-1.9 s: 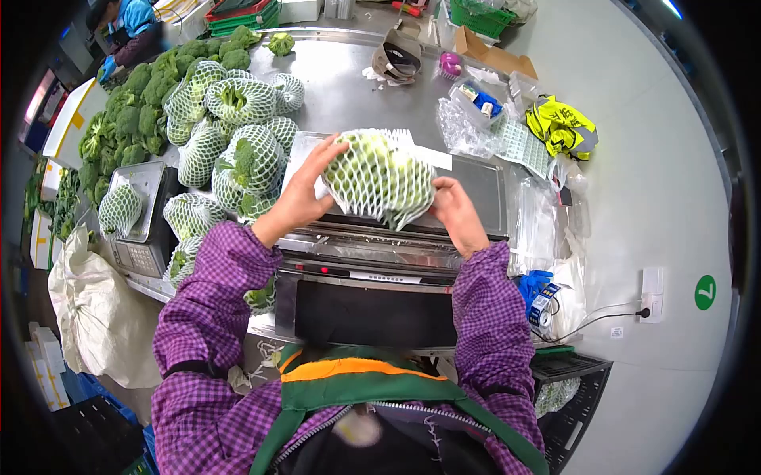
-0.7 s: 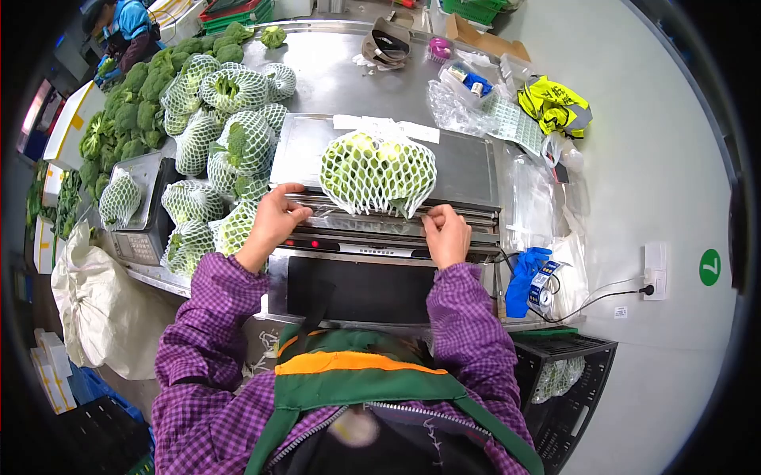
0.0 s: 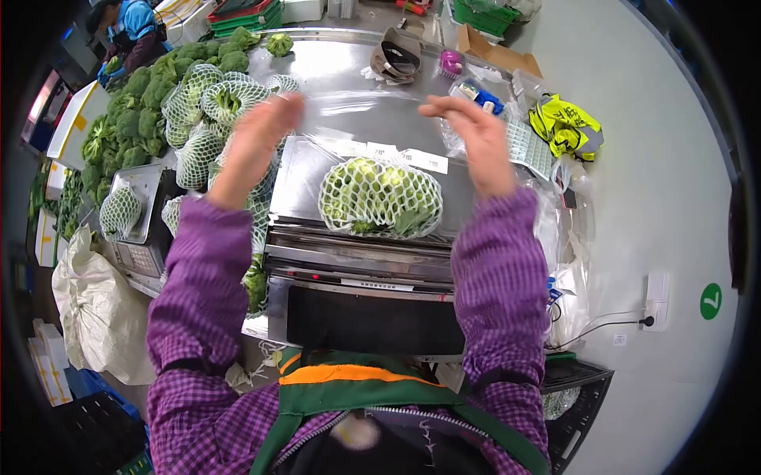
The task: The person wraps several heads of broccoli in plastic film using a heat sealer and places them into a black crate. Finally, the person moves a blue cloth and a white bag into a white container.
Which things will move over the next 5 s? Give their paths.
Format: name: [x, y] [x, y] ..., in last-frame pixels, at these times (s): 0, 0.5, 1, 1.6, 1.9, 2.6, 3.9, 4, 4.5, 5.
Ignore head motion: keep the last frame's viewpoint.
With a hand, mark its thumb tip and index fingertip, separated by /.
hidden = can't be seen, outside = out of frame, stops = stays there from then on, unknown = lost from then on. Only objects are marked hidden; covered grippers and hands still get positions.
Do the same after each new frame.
broccoli in white foam net: [380, 198] [386, 217] [371, 345] [370, 335] [362, 348] [376, 398] [405, 421] [409, 402] [519, 338] [530, 375]
clear plastic wrap film: [363, 119] [387, 227] [375, 305] [390, 247] stops
left hand: [275, 115]/[296, 109] [351, 251]/[360, 170] [323, 304]/[352, 334] [269, 327]/[278, 340] [280, 340]/[285, 352] [376, 371]/[372, 371] [397, 421]/[420, 408] [394, 416]/[418, 401] [530, 310]/[541, 302] [572, 348]/[578, 328]
right hand: [452, 127]/[434, 123] [419, 239]/[422, 185] [416, 324]/[393, 343] [464, 325]/[451, 330] [444, 349]/[436, 356] [403, 359]/[390, 366] [434, 467]/[428, 429] [437, 451]/[451, 397] [520, 388]/[546, 359] [533, 417]/[558, 390]

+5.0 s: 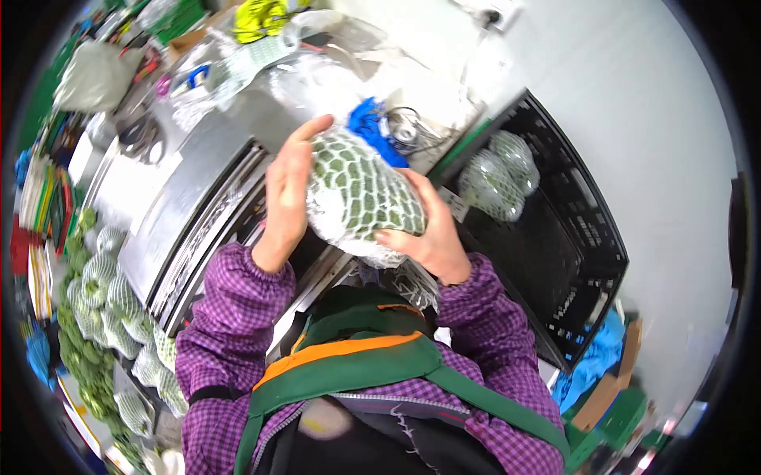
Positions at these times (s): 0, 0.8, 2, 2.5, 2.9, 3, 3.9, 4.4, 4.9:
broccoli in white foam net: [363, 196] [480, 204] hidden hidden hidden hidden hidden hidden hidden
broccoli in white foam net: [133, 412] [133, 412] [133, 412] [133, 412] [133, 412] [126, 405] [129, 415] [103, 387] [125, 250]
left hand: [281, 142]/[302, 115] [383, 229]/[385, 214] unknown
right hand: [387, 232]/[404, 171] [487, 237]/[499, 203] unknown

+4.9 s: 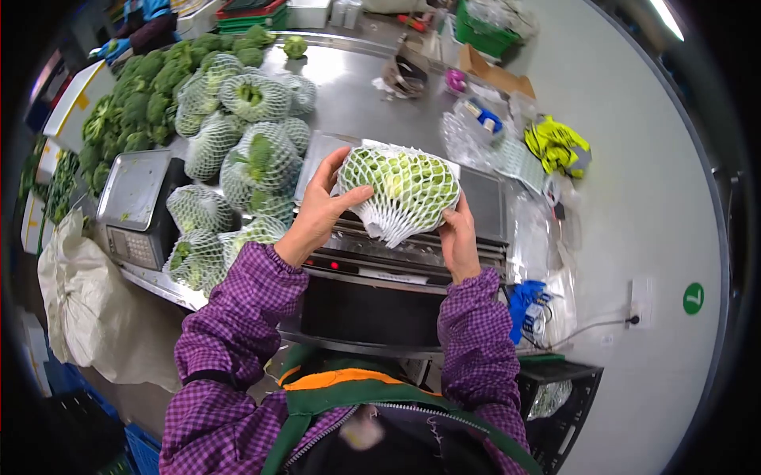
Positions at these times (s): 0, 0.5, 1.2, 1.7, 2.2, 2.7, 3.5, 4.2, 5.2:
broccoli in white foam net: [398, 190] [433, 201] [433, 201] [435, 196] [409, 313] [382, 340] [375, 370] [411, 382] [558, 425]
clear plastic wrap film: [398, 253] [401, 246] [438, 293] [417, 225] [394, 281] [398, 240] stops
left hand: [369, 191]/[349, 151] [338, 230]/[325, 216] [357, 292]/[358, 301] [397, 191]/[399, 163] [377, 268]/[388, 314] [329, 355]/[331, 367] [352, 343]/[365, 342] [386, 373]/[392, 345] [540, 423]/[558, 390]
right hand: [447, 210]/[445, 179] [488, 252]/[490, 251] [570, 265]/[559, 275] [465, 226]/[468, 175] [456, 283]/[432, 315] [457, 334]/[444, 342] [401, 353]/[394, 349] [429, 341]/[420, 346] [569, 456]/[573, 438]

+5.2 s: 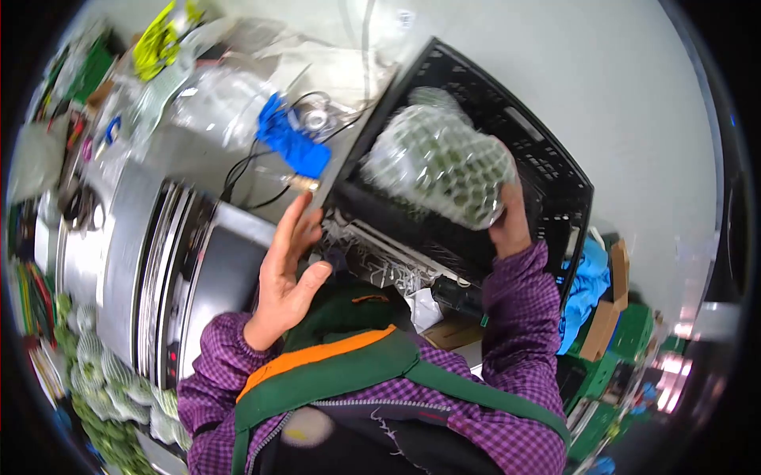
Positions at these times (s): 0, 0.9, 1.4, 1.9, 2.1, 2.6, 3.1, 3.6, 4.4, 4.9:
broccoli in white foam net: [438, 166] [462, 187] stops
left hand: [327, 266]/[299, 200] [267, 374]/[267, 364] [274, 429]/[268, 417] [315, 443]/[296, 431] [310, 438]/[297, 433] [301, 453]/[288, 454] [295, 457]/[292, 450] [310, 451]/[296, 446] [299, 450]/[296, 452] [253, 464]/[247, 457]
right hand: [506, 183]/[487, 147] [348, 150]/[336, 145] [260, 435]/[253, 433] [279, 437]/[277, 439] [269, 432]/[268, 437] [288, 451]/[299, 442] [282, 455]/[295, 451] [271, 464]/[272, 467] [289, 435]/[279, 442] [243, 440]/[237, 439]

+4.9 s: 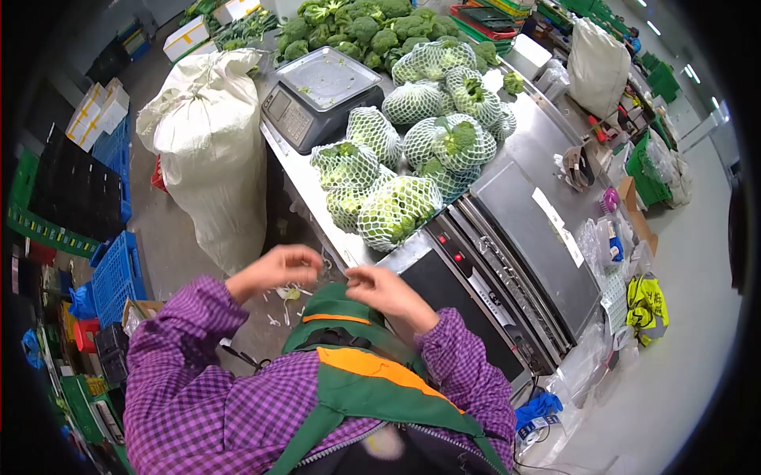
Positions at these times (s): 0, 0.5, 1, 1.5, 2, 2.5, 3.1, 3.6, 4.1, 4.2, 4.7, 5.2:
broccoli in white foam net: [345, 166] [342, 165] [409, 138] [552, 267] [542, 263] [542, 263] [542, 263] [523, 295] [430, 336] [432, 334] [403, 340] [402, 343]
clear plastic wrap film: [505, 279] [505, 279] [505, 279] [505, 279] [498, 285] [500, 288] [539, 257] [513, 295] [502, 284] stops
left hand: [311, 279]/[318, 268] [316, 171]/[322, 151] [370, 110]/[377, 110] [553, 227]/[542, 225] [477, 229]/[478, 211] [493, 245]/[498, 224] [568, 208]/[559, 214] [533, 272]/[540, 264] [440, 277]/[427, 318] [428, 290]/[413, 316] [382, 282]/[375, 295] [419, 318]/[412, 329]
right hand: [349, 295]/[346, 274] [360, 171]/[374, 147] [437, 137]/[444, 137] [588, 276]/[568, 281] [562, 336]/[561, 346] [565, 333]/[564, 331] [612, 265]/[603, 256] [573, 314]/[567, 302] [489, 378]/[465, 386] [494, 379]/[477, 381] [460, 390]/[451, 388] [436, 347]/[432, 341]

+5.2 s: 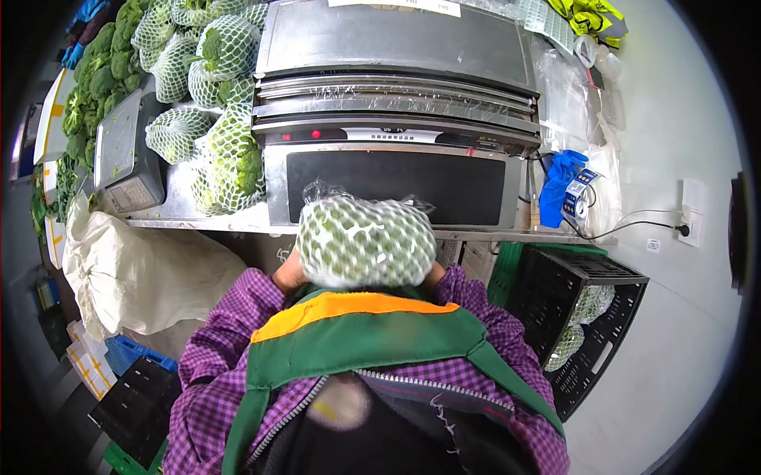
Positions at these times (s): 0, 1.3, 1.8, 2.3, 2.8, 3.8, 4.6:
broccoli in white foam net: [365, 242] [417, 249] [567, 341] [539, 334] hidden hidden hidden
broccoli in white foam net: [231, 160] [231, 160] [231, 160] [231, 160] [231, 160] [209, 135] [392, 33]
left hand: [335, 224]/[342, 238] [415, 286]/[442, 220] [537, 274]/[542, 263] [522, 292]/[523, 284] [314, 199]/[303, 180] [189, 186]/[194, 156] [294, 107]/[275, 99]
right hand: [385, 226]/[377, 224] [446, 302]/[476, 224] [573, 394]/[597, 368] [537, 360]/[551, 352] [579, 249]/[583, 234] [176, 121]/[180, 68] [476, 100]/[491, 103]

